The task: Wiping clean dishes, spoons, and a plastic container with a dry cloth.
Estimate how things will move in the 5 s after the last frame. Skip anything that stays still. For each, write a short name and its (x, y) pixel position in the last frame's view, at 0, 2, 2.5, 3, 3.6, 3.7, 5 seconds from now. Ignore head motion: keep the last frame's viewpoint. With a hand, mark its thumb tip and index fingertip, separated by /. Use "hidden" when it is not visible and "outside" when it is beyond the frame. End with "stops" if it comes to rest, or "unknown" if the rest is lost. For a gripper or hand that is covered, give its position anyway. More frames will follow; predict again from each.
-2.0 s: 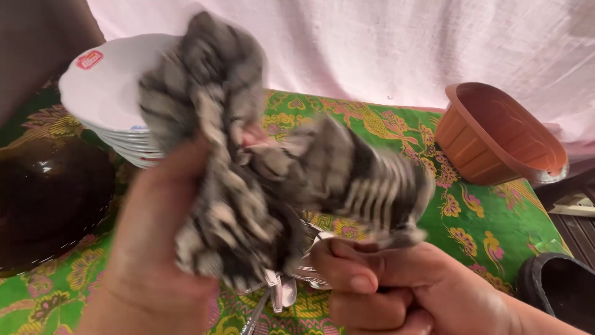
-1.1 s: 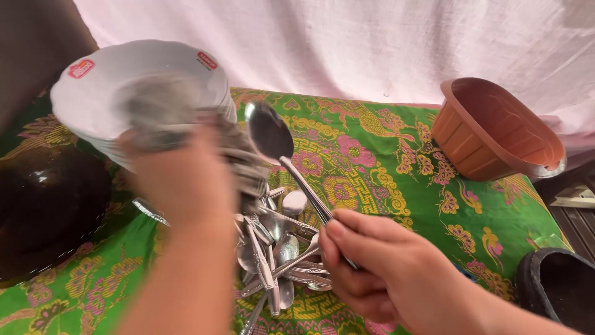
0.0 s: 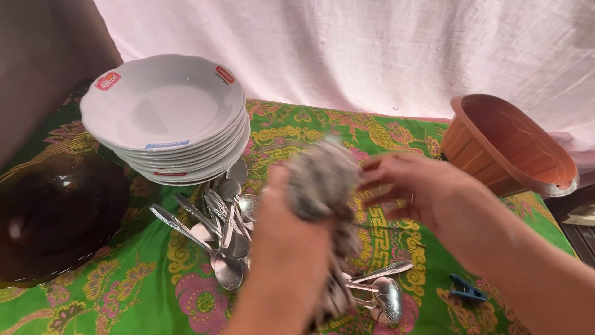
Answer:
black and white checked cloth: (324, 191) hidden hidden (376, 245) (26, 282) (3, 285) (19, 289)
metal spoon: (364, 225) (470, 144) hidden hidden hidden hidden hidden
right hand: (395, 162)/(360, 167) (476, 145)/(458, 146) (512, 124)/(462, 139) (380, 174)/(359, 171) (148, 222)/(138, 225) (137, 221)/(135, 213) (136, 225)/(148, 195)

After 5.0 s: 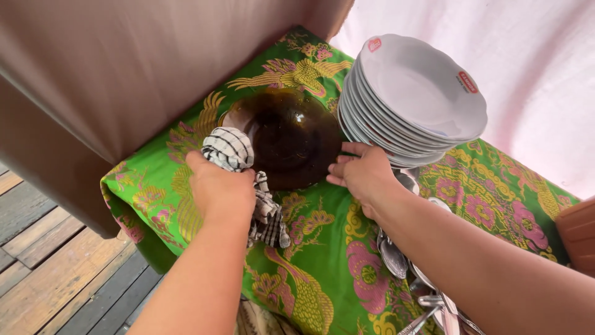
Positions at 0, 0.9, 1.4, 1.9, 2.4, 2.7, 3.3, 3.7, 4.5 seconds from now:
black and white checked cloth: (242, 172) (247, 175) (245, 173) (245, 174) (233, 143) (229, 135) (232, 138) (248, 139) outside
amber glass plate: (282, 138) (283, 140) (289, 140) (285, 142) (280, 135) (282, 137) (282, 130) (295, 131) (593, 261)
left hand: (251, 173)/(196, 156) (257, 179)/(205, 161) (253, 174)/(202, 162) (252, 176)/(205, 161) (223, 158)/(199, 126) (217, 148)/(198, 120) (220, 153)/(198, 118) (243, 145)/(225, 116) outside
right hand: (334, 170)/(344, 148) (326, 160)/(338, 151) (335, 157)/(348, 135) (329, 163)/(341, 142) (321, 159)/(339, 123) (325, 142)/(336, 124) (332, 119)/(337, 111) (346, 128)/(350, 111) outside

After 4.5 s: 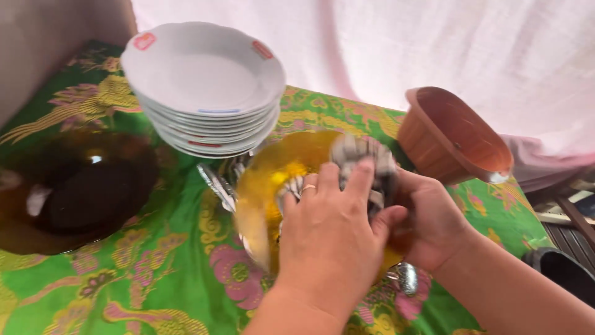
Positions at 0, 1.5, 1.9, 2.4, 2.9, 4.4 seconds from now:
black and white checked cloth: (353, 167) (364, 199) (338, 135) (370, 156) (384, 157) (419, 158)
amber glass plate: (316, 205) (381, 192) (378, 212) (381, 213) (388, 224) (375, 207)
left hand: (387, 209)/(355, 151) (376, 213)/(371, 176) (366, 147)/(378, 105) (357, 138)/(371, 114) (417, 145)/(423, 133) (395, 150)/(424, 116)
right hand: (391, 165)/(366, 172) (462, 139)/(397, 147) (456, 138)/(391, 147) (451, 174)/(398, 149) (429, 200)/(386, 168) (424, 208)/(393, 186)

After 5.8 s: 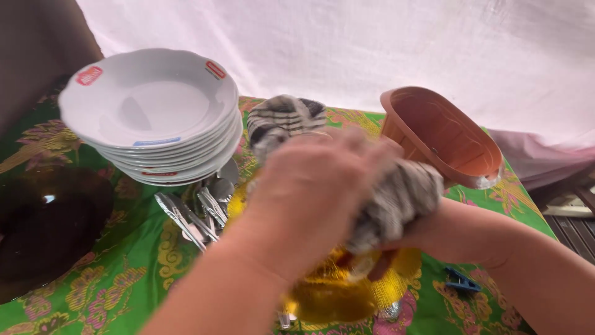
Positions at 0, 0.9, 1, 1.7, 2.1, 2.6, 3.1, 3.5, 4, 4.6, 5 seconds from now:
black and white checked cloth: (367, 181) (258, 193) (287, 206) (304, 215) (289, 206) (272, 197) (275, 182) (259, 178) (260, 174) (283, 170) (273, 176)
amber glass plate: (330, 242) (331, 175) (332, 173) (330, 195) (322, 199) (312, 230) (306, 239) (323, 237) (321, 228) (318, 226) (336, 217)
left hand: (340, 172)/(375, 148) (283, 194)/(236, 157) (319, 223)/(260, 173) (368, 245)/(372, 209) (349, 222)/(353, 171) (338, 203)/(334, 171) (324, 190)/(328, 152) (305, 200)/(320, 163) (305, 192)/(305, 177) (322, 179)/(319, 138) (309, 200)/(315, 170)
right hand: (358, 238)/(317, 172) (378, 182)/(345, 140) (382, 162)/(351, 139) (400, 181)/(347, 191) (400, 177)/(345, 190) (390, 191)/(337, 200) (381, 193)/(332, 200) (393, 186)/(338, 201) (396, 187)/(339, 194) (397, 181)/(344, 186) (394, 176)/(348, 179)

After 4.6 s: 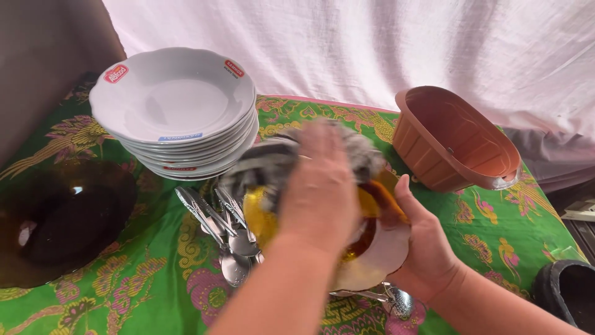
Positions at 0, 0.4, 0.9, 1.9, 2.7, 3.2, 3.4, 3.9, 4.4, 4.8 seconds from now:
black and white checked cloth: (293, 163) (282, 169) (304, 171) (320, 187) (299, 159) (300, 148) (280, 138) (291, 148) (293, 157) (293, 165)
amber glass plate: (327, 219) (345, 210) (347, 206) (335, 201) (324, 182) (326, 181) (310, 187) (321, 183) (318, 193) (314, 204)
left hand: (332, 172)/(329, 131) (319, 193)/(324, 163) (330, 205)/(335, 170) (335, 223)/(338, 208) (341, 186)/(340, 160) (352, 175)/(340, 152) (330, 151)/(315, 111) (332, 171)/(330, 154) (344, 193)/(336, 171) (340, 194)/(329, 150)
right hand: (407, 175)/(354, 180) (405, 170)/(357, 173) (420, 156)/(361, 165) (411, 166)/(355, 172) (402, 150)/(345, 156) (400, 149)/(346, 153) (399, 147)/(336, 149) (402, 147)/(337, 153) (380, 165)/(335, 172) (371, 180)/(331, 186)

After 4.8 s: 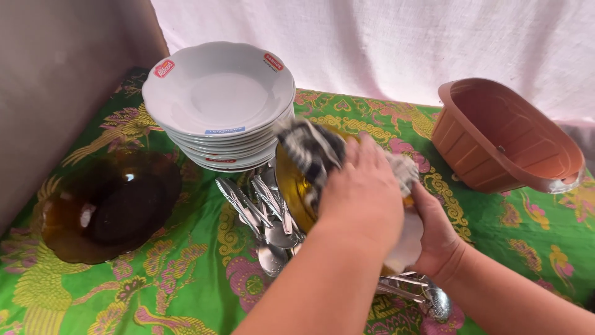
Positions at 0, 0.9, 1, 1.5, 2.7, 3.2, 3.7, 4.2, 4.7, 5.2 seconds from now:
black and white checked cloth: (330, 158) (333, 179) (334, 185) (323, 188) (306, 170) (325, 173) (420, 155) (400, 189) (397, 180) (400, 185)
amber glass plate: (349, 198) (342, 219) (342, 218) (337, 222) (341, 223) (354, 218) (376, 212) (375, 207) (371, 216) (371, 214)
left hand: (379, 188)/(367, 143) (363, 192)/(362, 147) (371, 207)/(371, 162) (369, 214)/(361, 175) (349, 191)/(350, 156) (393, 204)/(378, 158) (422, 194)/(416, 150) (430, 206)/(443, 182) (444, 211)/(465, 182) (438, 214)/(452, 181)
right hand: (410, 175)/(366, 180) (415, 184)/(362, 188) (414, 184)/(361, 188) (405, 183)/(352, 190) (422, 178)/(361, 185) (438, 171)/(377, 182) (462, 156)/(398, 169) (448, 168)/(412, 171) (436, 184)/(415, 180) (445, 183)/(414, 180)

